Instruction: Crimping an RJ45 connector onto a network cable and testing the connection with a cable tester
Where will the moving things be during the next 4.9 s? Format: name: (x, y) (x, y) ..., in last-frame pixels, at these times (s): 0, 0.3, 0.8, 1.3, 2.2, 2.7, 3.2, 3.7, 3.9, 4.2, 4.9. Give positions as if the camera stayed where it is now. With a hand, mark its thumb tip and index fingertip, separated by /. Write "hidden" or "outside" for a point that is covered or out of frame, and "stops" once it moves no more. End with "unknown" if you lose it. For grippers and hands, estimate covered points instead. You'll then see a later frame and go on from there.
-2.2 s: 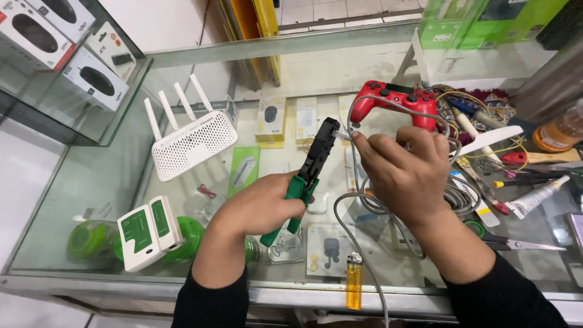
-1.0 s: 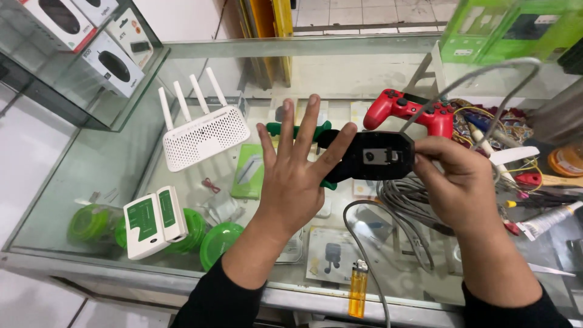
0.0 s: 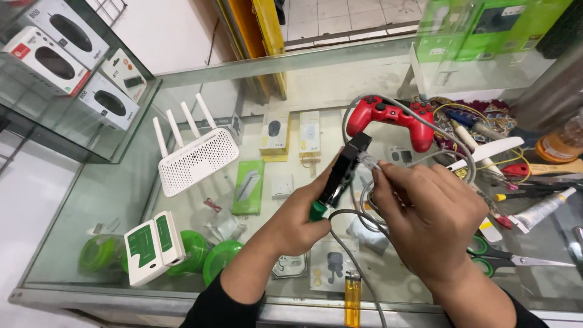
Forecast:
black crimping tool with green handles: (337, 178) (340, 181) (346, 185) (330, 172) (331, 176) (335, 177) (336, 178) (336, 177) (336, 177) (336, 176) (341, 171)
grey network cable: (368, 202) (371, 200) (379, 198) (385, 199) (374, 202) (375, 203) (375, 201) (376, 201) (375, 201) (375, 200) (382, 200)
left hand: (323, 223)/(344, 156) (324, 225)/(347, 169) (326, 227)/(343, 150) (310, 207)/(317, 145) (323, 213)/(334, 200) (330, 214)/(335, 209) (330, 214)/(327, 213) (329, 212)/(326, 210) (330, 213)/(332, 204) (329, 214)/(335, 195) (315, 210)/(333, 149)
right hand: (377, 168)/(384, 174) (380, 163)/(384, 170) (381, 163)/(385, 165) (384, 160)/(376, 161) (381, 165)/(377, 165) stops

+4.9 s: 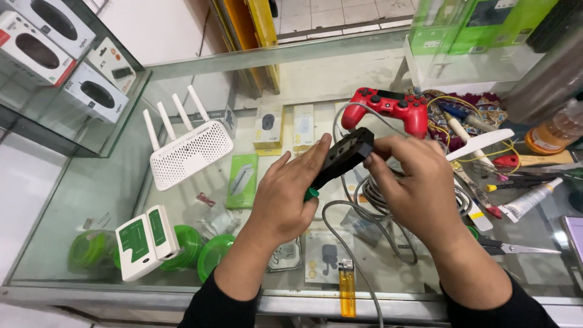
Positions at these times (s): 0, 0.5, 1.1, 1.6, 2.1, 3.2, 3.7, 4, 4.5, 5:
black crimping tool with green handles: (334, 163) (338, 164) (280, 134) (271, 160) (270, 162) (242, 188) stops
grey network cable: (375, 191) (376, 193) (394, 195) (393, 205) (400, 206) (379, 223) (358, 202) (340, 194) (339, 194) (351, 185)
white and green cable tester: (147, 241) (147, 241) (147, 241) (147, 241) (147, 241) (147, 241) (147, 241) (147, 241) (136, 233) (245, 124)
left hand: (309, 202)/(327, 140) (310, 190)/(326, 137) (272, 180)/(267, 121) (264, 185)/(275, 147) (293, 181)/(278, 150) (265, 222)/(280, 207) (340, 186)/(340, 175) (184, 235)/(151, 221) (164, 237)/(80, 233) (226, 137)/(219, 128)
right hand: (369, 159)/(374, 155) (377, 158)/(373, 149) (404, 144)/(399, 132) (403, 137)/(395, 123) (408, 131)/(402, 133) (425, 121)/(423, 128) (343, 201)/(362, 189) (333, 196)/(334, 185) (332, 194)/(333, 193) (358, 177)/(356, 166)

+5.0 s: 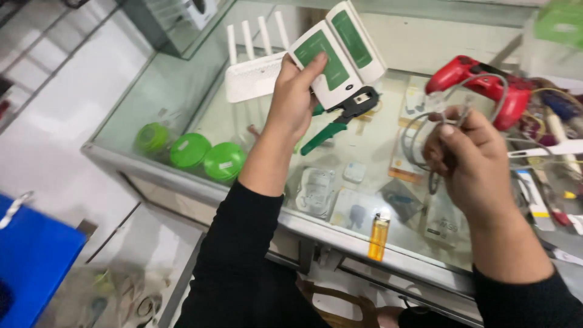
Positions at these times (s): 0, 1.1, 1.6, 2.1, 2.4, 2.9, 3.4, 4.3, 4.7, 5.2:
grey network cable: (433, 137) (469, 120) (453, 130) (450, 141) (449, 149) (454, 150) (446, 151) (459, 157) (458, 155) (447, 160)
white and green cable tester: (337, 55) (407, 109) (406, 106) (413, 115) (425, 124) (425, 123) (391, 131) (393, 105) (398, 111) (398, 111)
left hand: (321, 57)/(314, 50) (399, 111)/(407, 83) (386, 112)/(410, 86) (387, 114)/(424, 98) (417, 113)/(439, 113) (434, 126)/(452, 102) (414, 111)/(401, 93) (387, 83)/(388, 51) (392, 87)/(395, 61) (399, 91)/(395, 53)
right hand: (444, 130)/(447, 119) (500, 122)/(482, 114) (469, 122)/(470, 117) (459, 124)/(459, 126) (458, 125)/(467, 145) (457, 121)/(454, 123) (420, 154)/(419, 122) (468, 127)/(462, 110) (456, 136)/(458, 123) (448, 128)/(451, 123)

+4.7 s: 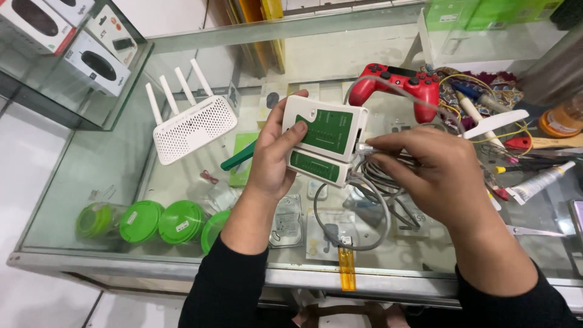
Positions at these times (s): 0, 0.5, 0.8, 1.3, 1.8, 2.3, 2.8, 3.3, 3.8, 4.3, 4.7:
grey network cable: (383, 175) (377, 179) (378, 179) (377, 176) (389, 169) (373, 174) (364, 169) (369, 171) (366, 174) (357, 155) (407, 176)
white and green cable tester: (322, 138) (323, 138) (327, 137) (321, 129) (308, 120) (305, 122) (314, 124) (324, 126) (327, 129) (317, 112) (363, 122)
left hand: (303, 124)/(302, 94) (311, 126)/(299, 88) (315, 125)/(301, 87) (312, 121)/(287, 88) (291, 111)/(279, 88) (283, 115)/(276, 85) (298, 118)/(286, 83) (306, 122)/(290, 88) (307, 122)/(291, 90) (297, 124)/(277, 122) (343, 144)/(324, 132)
right hand: (375, 158)/(373, 144) (369, 148)/(369, 143) (367, 145)/(368, 140) (364, 163)/(357, 152) outside/(318, 274) (396, 151)/(387, 151) (369, 147)/(362, 154) (367, 144)/(369, 158) (364, 143)/(363, 154) (366, 162)/(358, 168) (392, 130)/(379, 116)

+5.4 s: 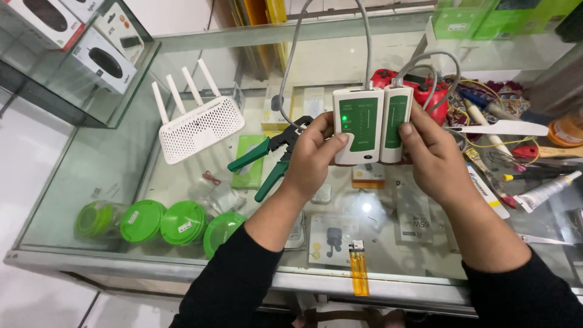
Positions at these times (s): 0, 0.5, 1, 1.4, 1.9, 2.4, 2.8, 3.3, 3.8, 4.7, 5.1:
left hand: (344, 134)/(347, 114) (344, 145)/(351, 110) stops
right hand: (404, 126)/(400, 93) (390, 152)/(397, 92) (391, 157)/(395, 95) stops

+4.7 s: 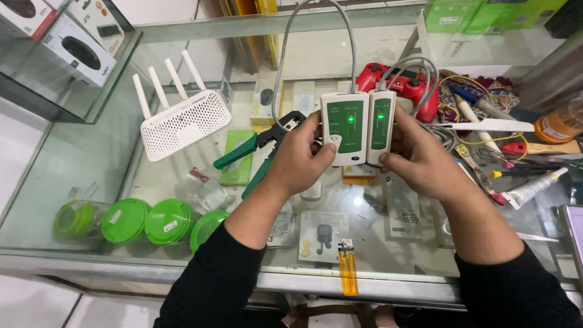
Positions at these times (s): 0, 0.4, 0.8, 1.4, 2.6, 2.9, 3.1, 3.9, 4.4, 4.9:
grey network cable: (441, 135) (441, 135) (443, 136) (440, 136) (413, 137) stops
white and green cable tester: (358, 128) (357, 128) (358, 129) (353, 141) (351, 182) stops
left hand: (332, 144)/(334, 105) (333, 144)/(334, 106) (332, 145)/(334, 108) (327, 158)/(331, 113) (326, 196)/(334, 166) stops
right hand: (381, 158)/(386, 95) (381, 157)/(384, 95) (380, 157)/(384, 94) (379, 165)/(368, 110) (379, 195)/(354, 149) stops

